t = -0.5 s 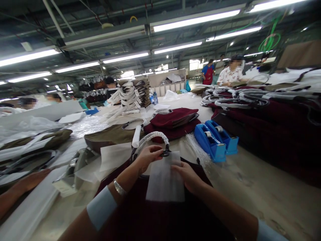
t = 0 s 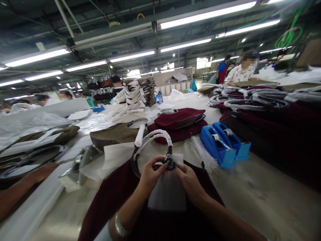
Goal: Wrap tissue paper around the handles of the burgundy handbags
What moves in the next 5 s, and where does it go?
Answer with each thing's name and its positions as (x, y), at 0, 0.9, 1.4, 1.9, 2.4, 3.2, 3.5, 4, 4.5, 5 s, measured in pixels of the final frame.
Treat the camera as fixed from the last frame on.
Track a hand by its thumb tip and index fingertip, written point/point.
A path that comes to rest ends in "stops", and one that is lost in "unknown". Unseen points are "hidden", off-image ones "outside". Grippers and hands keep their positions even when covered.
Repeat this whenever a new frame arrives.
white tissue paper sheet: (168, 186) (166, 186) (164, 180) (161, 180) (150, 174) (153, 177) (153, 177) (159, 168) (158, 180) (158, 183)
left hand: (168, 164)/(165, 159) (167, 160)/(168, 160) (168, 159)/(166, 157) (169, 161)/(168, 158) (160, 160)/(161, 158) (163, 168)/(165, 155) (162, 168)/(164, 154) (163, 168)/(161, 153) (167, 162)/(165, 161) (165, 162)/(164, 162)
right hand: (174, 163)/(169, 164) (171, 163)/(167, 164) (178, 157)/(172, 159) (170, 161)/(169, 162) (163, 157)/(164, 163) (165, 159)/(167, 165) (167, 158)/(165, 164) (165, 159)/(163, 161) (166, 158)/(166, 163) (201, 145)/(199, 143)

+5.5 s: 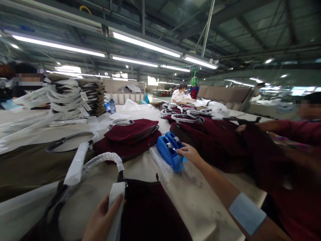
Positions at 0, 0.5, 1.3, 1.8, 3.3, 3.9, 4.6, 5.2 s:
white tissue paper sheet: (115, 212) (116, 207) (115, 215) (115, 209) (110, 235) (112, 237) (113, 237) (111, 234)
piece of clear tape: hidden (186, 149) (186, 162) (186, 164) (125, 191) (124, 189) (118, 191) hidden
left hand: (123, 193)/(119, 192) (123, 193)/(119, 194) (124, 195)/(121, 193) (123, 194)/(120, 193) (120, 197)/(122, 194) (120, 199)/(120, 191) (123, 198)/(116, 189) (119, 195)/(114, 188)
right hand: (177, 150)/(178, 153) (188, 149)/(186, 151) (187, 160)/(187, 163) (188, 165)/(188, 168) (126, 195)/(124, 192) (126, 191)/(123, 187) (116, 191)/(122, 173) outside

